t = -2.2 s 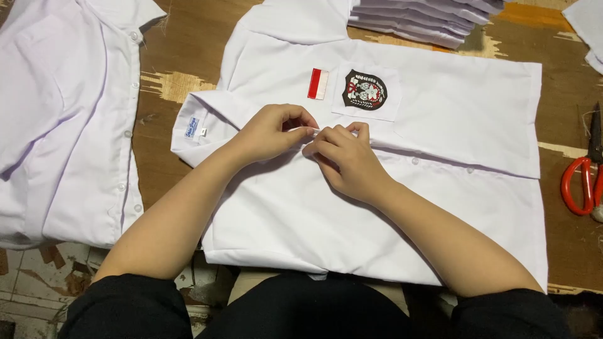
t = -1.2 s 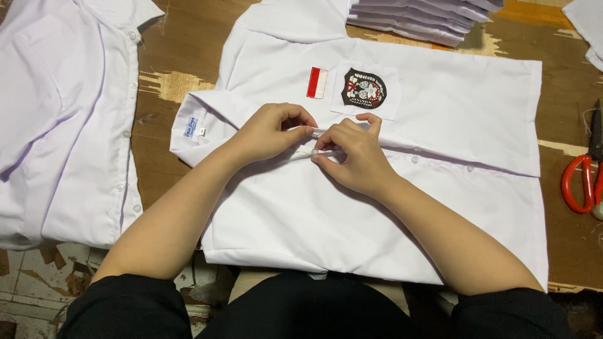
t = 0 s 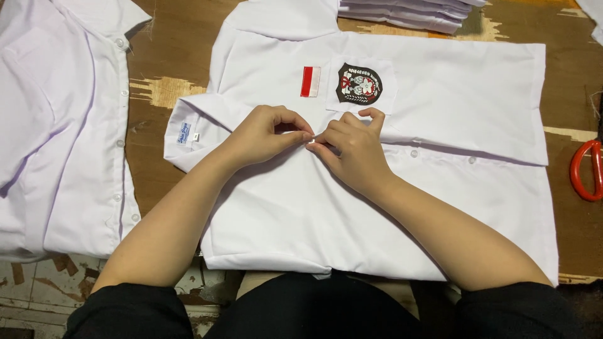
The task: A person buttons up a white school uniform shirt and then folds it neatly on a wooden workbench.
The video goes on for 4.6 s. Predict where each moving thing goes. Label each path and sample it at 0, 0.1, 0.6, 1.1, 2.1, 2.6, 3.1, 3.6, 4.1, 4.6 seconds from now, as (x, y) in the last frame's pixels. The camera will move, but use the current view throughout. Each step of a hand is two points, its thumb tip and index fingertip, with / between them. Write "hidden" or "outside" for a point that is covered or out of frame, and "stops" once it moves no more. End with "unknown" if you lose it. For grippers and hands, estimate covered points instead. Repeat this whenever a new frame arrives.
left hand: (307, 138)/(313, 135) (308, 140)/(314, 137) (307, 149)/(313, 137) (304, 149)/(306, 144) (306, 147)/(307, 138) (282, 107)/(257, 79) (279, 108)/(254, 75) (359, 148)/(360, 140) (366, 138)/(361, 136) (364, 138)/(360, 136)
right hand: (310, 143)/(317, 144) (310, 143)/(319, 144) (313, 143)/(318, 140) (313, 142)/(318, 141) (311, 136)/(315, 136) (377, 153)/(369, 141) (398, 166)/(386, 142) (366, 155)/(367, 150) (364, 150)/(366, 144) (362, 156)/(362, 152)

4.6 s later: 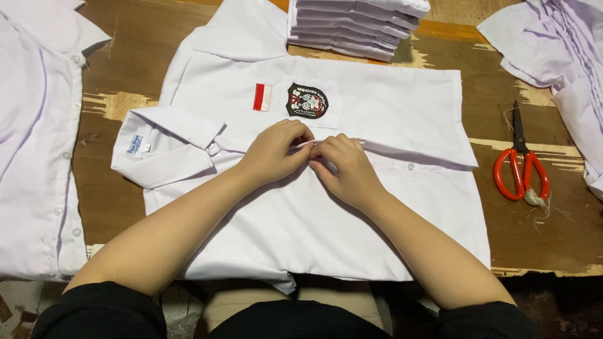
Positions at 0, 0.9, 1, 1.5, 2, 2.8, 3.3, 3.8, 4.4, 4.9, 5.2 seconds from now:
left hand: (312, 146)/(309, 145) (311, 144)/(311, 143) (311, 144)/(311, 142) (311, 146)/(311, 144) (311, 150)/(313, 148) (313, 157)/(318, 152) (308, 158)/(310, 150) (308, 161)/(307, 159) (307, 158)/(309, 157) (309, 160)/(313, 153) (314, 159)/(320, 151)
right hand: (311, 163)/(311, 160) (312, 164)/(307, 158) (311, 167)/(307, 159) (313, 164)/(311, 156) (316, 158)/(320, 154) (316, 153)/(321, 143) (315, 154)/(321, 153) (318, 155)/(321, 156) (318, 152)/(320, 155) (353, 161)/(361, 148) (375, 171)/(375, 165)

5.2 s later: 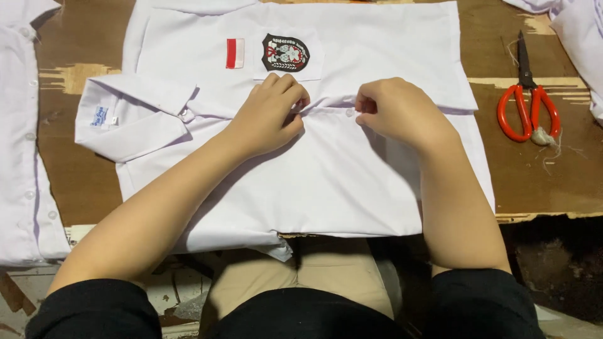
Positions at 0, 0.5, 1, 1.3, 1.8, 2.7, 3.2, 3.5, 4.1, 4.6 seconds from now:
left hand: (297, 116)/(303, 107) (332, 107)/(334, 97) (345, 97)/(348, 95) (349, 97)/(353, 94) (349, 98)/(350, 99) (349, 101)/(354, 96) (351, 110)/(353, 101) (345, 111)/(348, 99) (344, 100)/(347, 98) (344, 97)/(346, 98)
right hand: (365, 122)/(365, 116) (361, 119)/(359, 114) (355, 125)/(348, 116) (354, 129)/(347, 115) (355, 111)/(353, 109) (361, 107)/(356, 111) (355, 106)/(361, 97) (352, 107)/(360, 103) (354, 104)/(359, 102) (353, 102)/(359, 99)

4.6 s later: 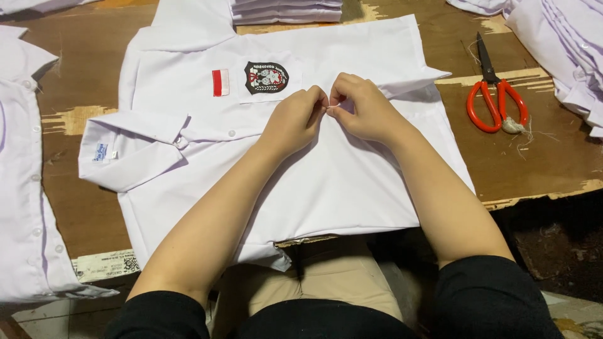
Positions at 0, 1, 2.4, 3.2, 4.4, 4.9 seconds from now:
left hand: (322, 109)/(324, 110) (327, 115)/(327, 99) (326, 117)/(329, 109) (328, 122)/(343, 114) (379, 106)/(384, 111) (376, 84)/(378, 86)
right hand: (331, 112)/(336, 109) (330, 110)/(331, 107) (364, 122)/(370, 116) (390, 118)/(386, 117) (386, 124)/(384, 120) (384, 124)/(388, 118)

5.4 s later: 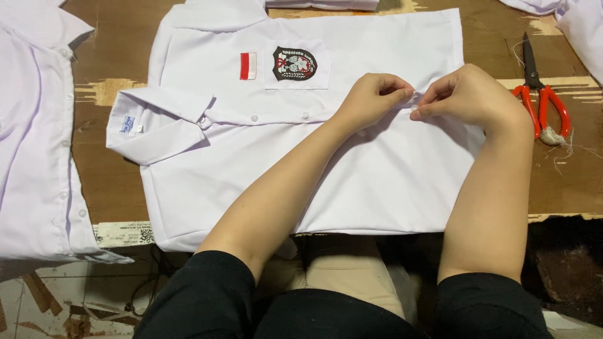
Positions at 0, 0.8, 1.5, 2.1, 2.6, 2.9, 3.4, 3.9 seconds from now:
left hand: (409, 91)/(411, 100) (411, 100)/(413, 108) (412, 113)/(415, 109) (409, 112)/(414, 110) (405, 108)/(412, 109) (407, 107)/(411, 111) (405, 107)/(411, 110) (408, 113)/(408, 107)

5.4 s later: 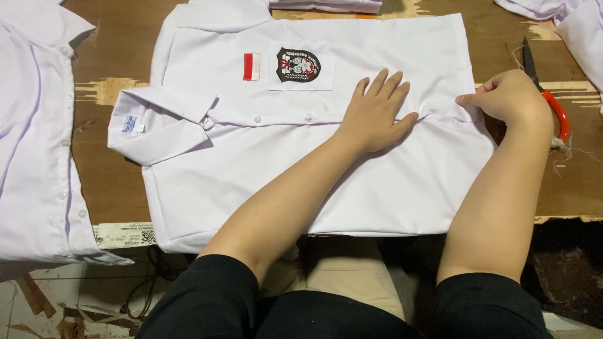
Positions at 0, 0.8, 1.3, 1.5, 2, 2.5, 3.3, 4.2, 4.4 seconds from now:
left hand: (414, 115)/(406, 86) (417, 112)/(412, 83) (418, 113)/(414, 84) (418, 114)/(413, 85) (418, 115)/(413, 85) (423, 123)/(424, 86) (435, 150)/(441, 114) (404, 107)/(380, 68) (358, 61)/(339, 40)
right hand: (461, 102)/(485, 110) (472, 88)/(485, 104) (463, 132)/(466, 129) (461, 127)/(474, 128) (496, 55)/(481, 90) (472, 95)/(482, 97) (476, 69)/(467, 94) (400, 76)/(397, 74) (405, 74)/(401, 76)

